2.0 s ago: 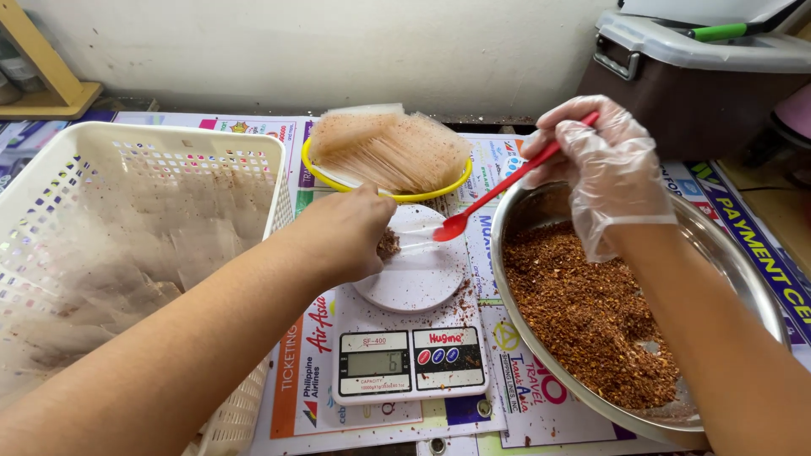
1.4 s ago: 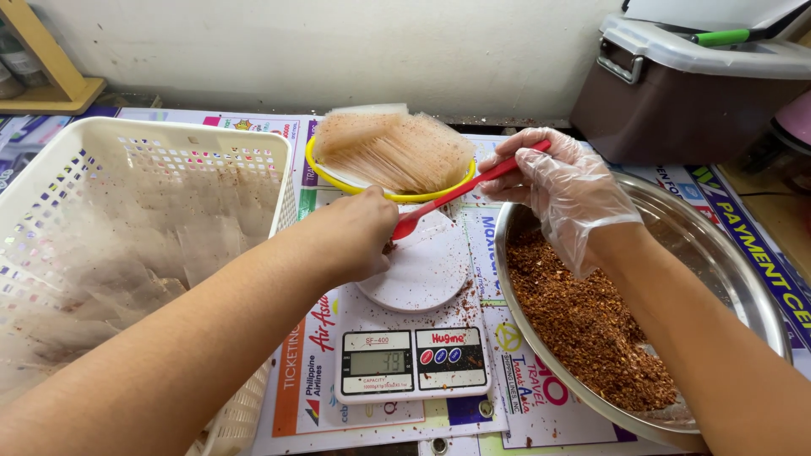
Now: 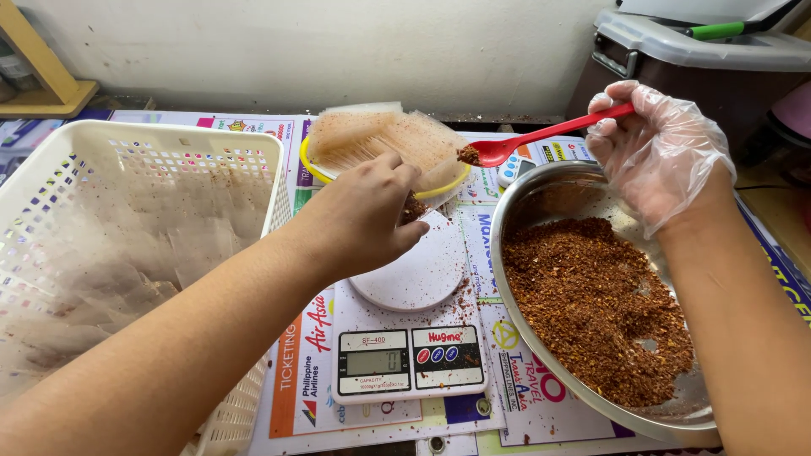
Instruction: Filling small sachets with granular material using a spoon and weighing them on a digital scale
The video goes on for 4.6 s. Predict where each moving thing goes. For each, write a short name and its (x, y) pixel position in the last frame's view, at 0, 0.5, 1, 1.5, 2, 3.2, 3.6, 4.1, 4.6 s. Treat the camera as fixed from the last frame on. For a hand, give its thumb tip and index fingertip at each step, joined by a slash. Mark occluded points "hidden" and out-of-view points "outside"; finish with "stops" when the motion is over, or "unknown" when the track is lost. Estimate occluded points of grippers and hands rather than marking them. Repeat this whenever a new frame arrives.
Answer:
red plastic spoon: (545, 133) (656, 108) (646, 169) (627, 102) (542, 157) (546, 216) stops
small clear plastic sachet: (426, 193) (412, 225) (413, 236) (408, 239) (409, 238) (409, 221) (411, 230) (403, 219) (407, 229)
left hand: (423, 227)/(405, 206) (395, 240)/(376, 225) (383, 213)/(379, 205) (350, 211)/(377, 204) (362, 221)/(374, 224) (413, 206)/(399, 209) (402, 228)/(409, 219) (401, 209)/(394, 212) (405, 213)/(396, 216)
right hand: (633, 96)/(616, 94) (736, 70)/(729, 57) (687, 66)/(657, 75) (701, 61)/(697, 53) (583, 105)/(577, 113) (518, 169)/(517, 168) stops

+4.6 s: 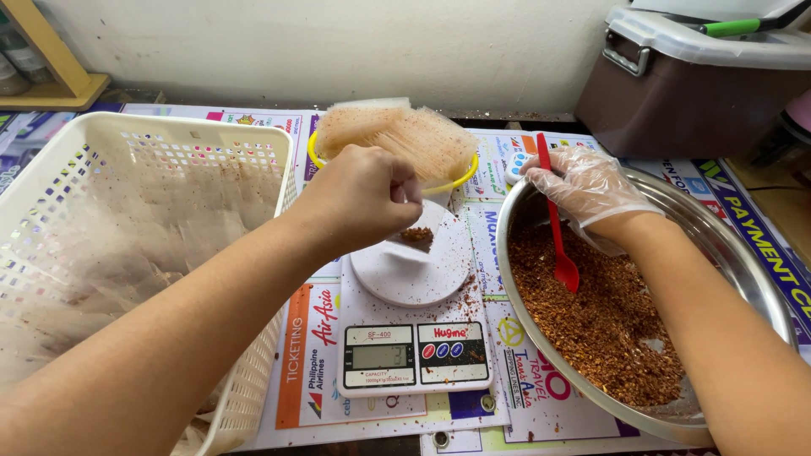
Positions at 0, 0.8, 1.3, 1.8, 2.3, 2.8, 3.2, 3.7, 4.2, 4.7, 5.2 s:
red plastic spoon: (554, 213) (554, 216) (556, 218) (556, 216) (555, 216) (556, 217) (554, 218) (556, 210) (558, 205) (560, 202) (575, 199)
small clear plastic sachet: (416, 224) (343, 84) (102, 205) (77, 305) (60, 315) (91, 346) hidden hidden hidden hidden hidden
left hand: (414, 209)/(406, 212) (341, 72)/(330, 74) (71, 190)/(84, 187) (22, 296)/(41, 277) (33, 311)/(30, 303) (79, 331)/(65, 344) (157, 197)/(138, 200) (402, 173)/(410, 170) (407, 177)/(417, 178) (407, 149)/(414, 154) (444, 142)/(434, 133)
right hand: (530, 170)/(527, 160) (531, 173)/(529, 172) (532, 174)/(531, 172) (531, 174)/(531, 170) (532, 175)/(531, 171) (533, 175)/(531, 173) (530, 175)/(530, 173) (528, 159)/(540, 148) (529, 152)/(543, 156) (538, 149)/(553, 161) (542, 150)/(555, 153)

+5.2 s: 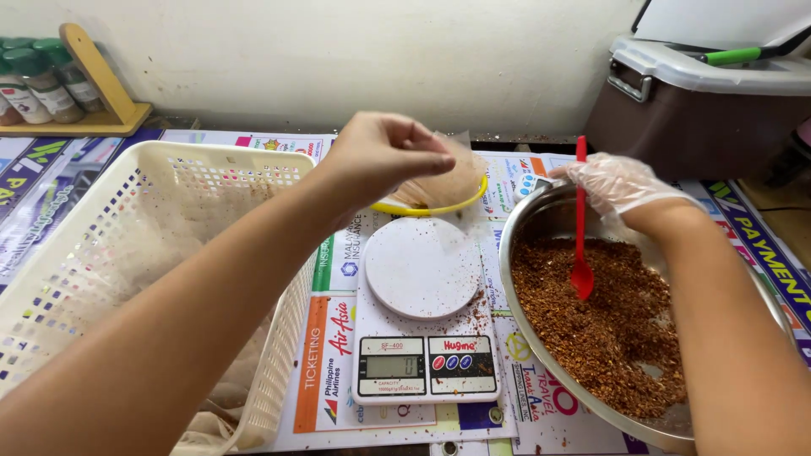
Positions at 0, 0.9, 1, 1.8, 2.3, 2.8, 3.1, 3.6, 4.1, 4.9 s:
red plastic spoon: (580, 219) (623, 146) (627, 139) (585, 137) (567, 152) (512, 171) (531, 154) (536, 151) (599, 129) (555, 222)
small clear plastic sachet: (446, 165) (431, 248) (430, 251) (425, 250) (426, 241) (434, 223) (457, 181) (450, 182) (452, 203) (471, 226)
left hand: (456, 167)/(446, 159) (433, 221)/(449, 173) (434, 230)/(440, 174) (448, 221)/(450, 170) (443, 219)/(456, 182) (464, 224)/(459, 177) (463, 228)/(457, 152) (455, 231)/(436, 193) (435, 230)/(438, 194) (451, 253)/(461, 205)
right hand: (548, 173)/(561, 176) (670, 91)/(627, 104) (683, 88)/(641, 101) (656, 84)/(618, 104) (626, 100)/(596, 120) (560, 126)/(527, 152) (577, 130)/(552, 140) (581, 122)/(561, 135) (652, 90)/(647, 90) (557, 182)/(555, 204)

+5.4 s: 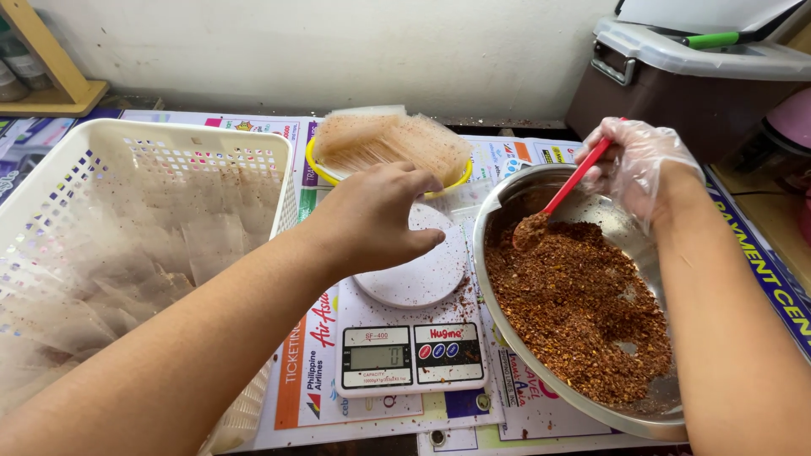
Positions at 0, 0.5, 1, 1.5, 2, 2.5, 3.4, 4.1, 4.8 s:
red plastic spoon: (570, 184) (594, 152) (568, 149) (547, 134) (591, 120) (574, 132) (515, 167) (463, 179) (528, 137)
small clear plastic sachet: (454, 208) (455, 208) (454, 205) (435, 203) (420, 238) (410, 249) (411, 250) (413, 230) (422, 199)
left hand: (436, 235)/(437, 193) (449, 243)/(446, 199) (453, 242)/(444, 203) (422, 231)/(423, 205) (381, 248)/(387, 233) (386, 208)/(376, 200) (358, 211)/(369, 204) (377, 246)/(382, 235) (401, 229)/(403, 206)
right hand: (603, 125)/(593, 142) (647, 106)/(634, 110) (623, 104)/(610, 110) (641, 79)/(605, 100) (668, 80)/(646, 90) (641, 80)/(624, 94) (538, 114)/(535, 123) (507, 132)/(501, 148) (585, 102)/(575, 109)

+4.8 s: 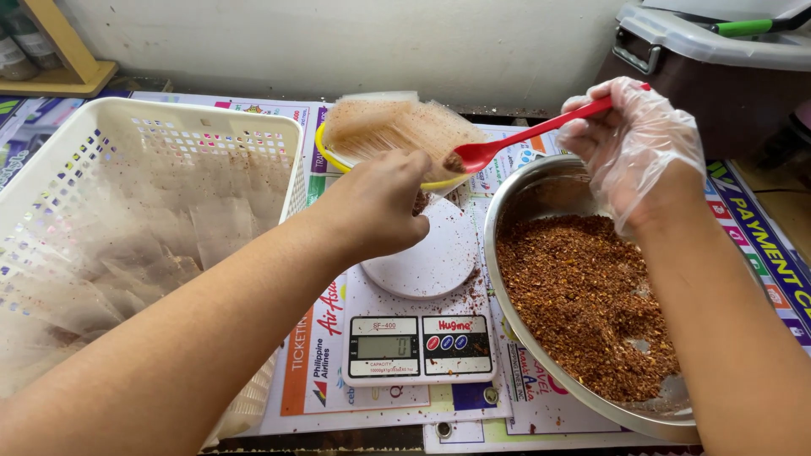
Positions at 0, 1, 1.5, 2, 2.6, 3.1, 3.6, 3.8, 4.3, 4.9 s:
red plastic spoon: (547, 125) (632, 137) (620, 127) (564, 148) (536, 147) (507, 170) (477, 178) (494, 164) (550, 135) (683, 137)
small clear plastic sachet: (435, 187) (426, 241) (424, 241) (425, 240) (427, 242) (426, 238) (422, 227) (430, 208) (437, 189) (427, 233)
left hand: (413, 217)/(415, 194) (403, 236)/(402, 224) (383, 201)/(410, 191) (379, 209)/(404, 200) (389, 239)/(397, 224) (390, 240)/(398, 222) (390, 231)/(398, 218) (395, 231)/(406, 211) (407, 227)/(413, 206) (399, 228)/(403, 214)
right hand: (610, 89)/(599, 96) (695, 59)/(666, 75) (722, 35)/(665, 69) (611, 81)/(585, 100) (602, 78)/(568, 103) (548, 104)/(529, 126) (520, 125)/(502, 152) (550, 112)/(528, 132) (625, 88)/(611, 93) (779, 26)/(697, 67)

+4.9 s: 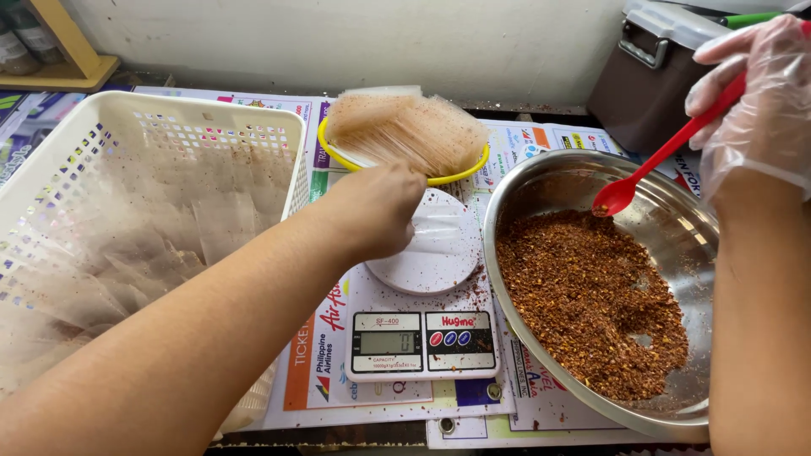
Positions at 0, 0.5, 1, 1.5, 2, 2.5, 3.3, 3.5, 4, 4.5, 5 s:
red plastic spoon: (691, 129) (678, 118) (668, 125) (630, 142) (545, 162) stops
small clear plastic sachet: (430, 228) (426, 231) (428, 233) (402, 233) (433, 206) (432, 204) (436, 199) (432, 208) (423, 210) (394, 218) (419, 211)
left hand: (401, 222)/(406, 208) (397, 184)/(403, 174) (398, 225)/(401, 217) (391, 234)/(408, 236) (433, 190)/(429, 192) (438, 187)/(430, 186) (433, 194)/(430, 197) (421, 200)/(419, 204) (424, 194)/(414, 198) (463, 189)/(425, 201) (416, 191)/(424, 178)
right hand: (792, 15)/(706, 58) (772, 9)/(687, 47) (771, 17)/(685, 47) (669, 44)/(624, 78) (527, 150)/(527, 152) (524, 153)/(522, 154) stops

